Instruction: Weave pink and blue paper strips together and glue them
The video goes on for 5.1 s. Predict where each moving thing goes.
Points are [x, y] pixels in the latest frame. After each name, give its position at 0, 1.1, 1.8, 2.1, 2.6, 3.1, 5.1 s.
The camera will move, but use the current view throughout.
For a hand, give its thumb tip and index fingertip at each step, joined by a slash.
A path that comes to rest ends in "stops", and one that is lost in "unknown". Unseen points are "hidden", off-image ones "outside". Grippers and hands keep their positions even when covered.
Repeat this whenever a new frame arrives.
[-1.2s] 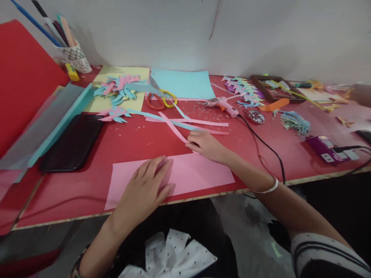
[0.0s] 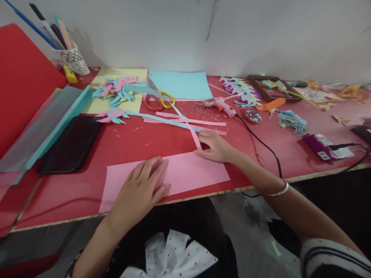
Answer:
pink paper sheet: [168, 176] [160, 177] [160, 177] [156, 178] [156, 178] [155, 178] hidden
pink paper strip: [185, 121] [187, 119] [187, 118] [190, 115] [187, 114] [186, 114] [188, 110]
left hand: [167, 182]/[167, 162] [159, 184]/[159, 162] [159, 186]/[158, 163] [154, 188]/[154, 163] stops
right hand: [192, 150]/[205, 150] [196, 148]/[209, 150] [197, 143]/[206, 147] [198, 138]/[206, 144] [198, 142]/[207, 146] [198, 141]/[206, 144] [206, 133]/[203, 141]

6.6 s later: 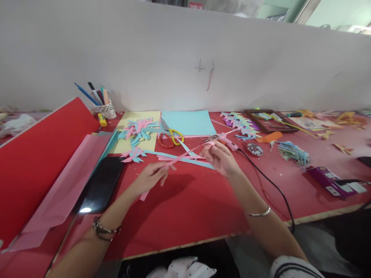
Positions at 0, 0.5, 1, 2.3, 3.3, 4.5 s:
pink paper strip: [177, 160] [153, 158] [174, 176] [179, 171] [177, 171] [187, 183]
left hand: [171, 167]/[175, 171] [165, 161]/[170, 159] [177, 173]/[176, 179] [173, 174]/[176, 173] [172, 169]/[169, 172] [172, 169]/[171, 172]
right hand: [211, 147]/[206, 153] [167, 185]/[166, 200] [177, 181]/[172, 172] [184, 171]/[192, 176] [178, 174]/[186, 181] [178, 178]/[181, 182]

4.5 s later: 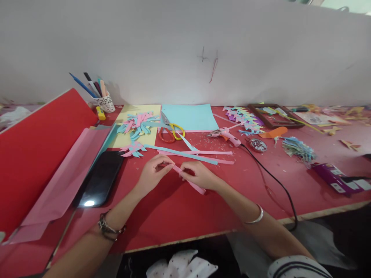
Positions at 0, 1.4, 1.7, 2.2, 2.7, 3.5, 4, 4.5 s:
pink paper strip: [188, 178] [190, 182] [188, 177] [175, 159] [171, 151] [173, 151] [182, 170] [165, 169]
left hand: [173, 164]/[172, 168] [177, 167]/[176, 171] [174, 164]/[175, 171] [158, 151]/[158, 158] [151, 149]/[154, 156] [151, 147]/[151, 153] [177, 167]/[178, 167] [152, 179]/[146, 190]
right hand: [179, 174]/[182, 178] [174, 174]/[182, 180] [176, 176]/[177, 180] [182, 166]/[181, 171] [190, 151]/[191, 156] [194, 150]/[196, 161] [185, 168]/[195, 177] [182, 154]/[180, 159]

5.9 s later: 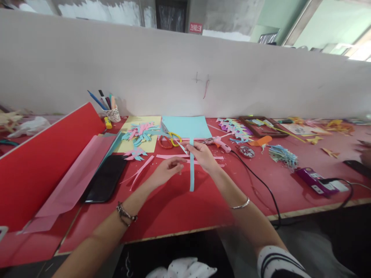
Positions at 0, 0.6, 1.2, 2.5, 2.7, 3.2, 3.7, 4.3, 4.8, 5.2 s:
blue paper strip: [192, 158] [181, 167] [175, 169] [177, 169] [175, 169] [176, 169] [176, 168] [177, 170] [180, 170] [175, 166]
left hand: [185, 166]/[187, 161] [184, 170]/[185, 176] [176, 171]/[175, 179] [175, 170]/[170, 176] [176, 171]/[173, 175] [173, 166]/[173, 172] [174, 168]/[173, 171] [175, 170]/[173, 173] [175, 168]/[174, 174] [168, 162]/[168, 168]
right hand: [184, 145]/[178, 147] [191, 146]/[183, 140] [179, 170]/[179, 172] [179, 171]/[180, 170] [177, 172]/[180, 177] [176, 172]/[179, 177] [176, 172]/[181, 178] [175, 173]/[178, 178] [176, 175]/[178, 178] [180, 171]/[182, 179]

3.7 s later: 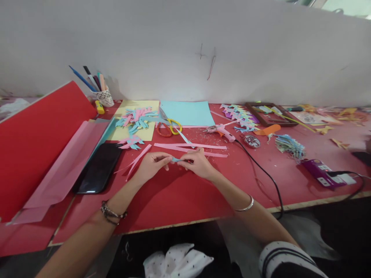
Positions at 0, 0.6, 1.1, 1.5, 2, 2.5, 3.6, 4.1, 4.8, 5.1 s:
blue paper strip: [176, 160] [176, 162] [180, 162] [174, 158] [173, 149] [172, 145] [175, 159] [164, 163] [150, 167] [143, 169]
pink paper strip: [190, 151] [190, 151] [190, 151] [190, 151] [190, 151] [190, 151] [190, 151] [190, 151] [181, 153] [187, 147]
blue paper strip: [179, 131] [179, 131] [179, 131] [179, 131] [179, 131] [179, 131] [179, 131] [179, 131] [179, 131] [159, 131]
left hand: [173, 159]/[173, 162] [174, 161]/[172, 164] [174, 159]/[173, 165] [166, 153]/[167, 159] [156, 145]/[157, 151] [151, 144]/[153, 147] [176, 161]/[176, 163] [150, 174]/[146, 185] [171, 170]/[170, 149] [179, 160]/[183, 148]
right hand: [176, 162]/[181, 169] [175, 164]/[178, 169] [175, 166]/[178, 169] [180, 162]/[182, 169] [186, 152]/[187, 160] [191, 145]/[192, 150] [184, 153]/[184, 161] [191, 155]/[187, 152] [179, 160]/[181, 168] [184, 144]/[175, 168]

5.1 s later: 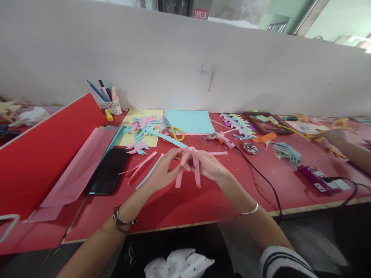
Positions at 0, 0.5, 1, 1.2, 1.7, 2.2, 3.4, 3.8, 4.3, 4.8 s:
pink paper strip: [191, 151] [192, 154] [190, 162] [188, 165] [189, 159] [181, 165] [183, 167] [184, 161] [181, 171] [185, 166]
left hand: [183, 164]/[187, 153] [193, 163]/[189, 175] [192, 169]/[187, 180] [190, 162]/[187, 178] [193, 170]/[186, 181] [187, 172]/[172, 179] [181, 164]/[178, 170] [182, 168]/[179, 164] [182, 174]/[185, 171] [182, 166]/[182, 168]
right hand: [189, 148]/[181, 170] [190, 146]/[183, 144] [192, 146]/[183, 153] [188, 148]/[182, 157] [199, 143]/[193, 152] [182, 172]/[181, 172] [185, 167]/[187, 172] [189, 162]/[190, 167] [186, 168]/[186, 174] [184, 165]/[189, 170]

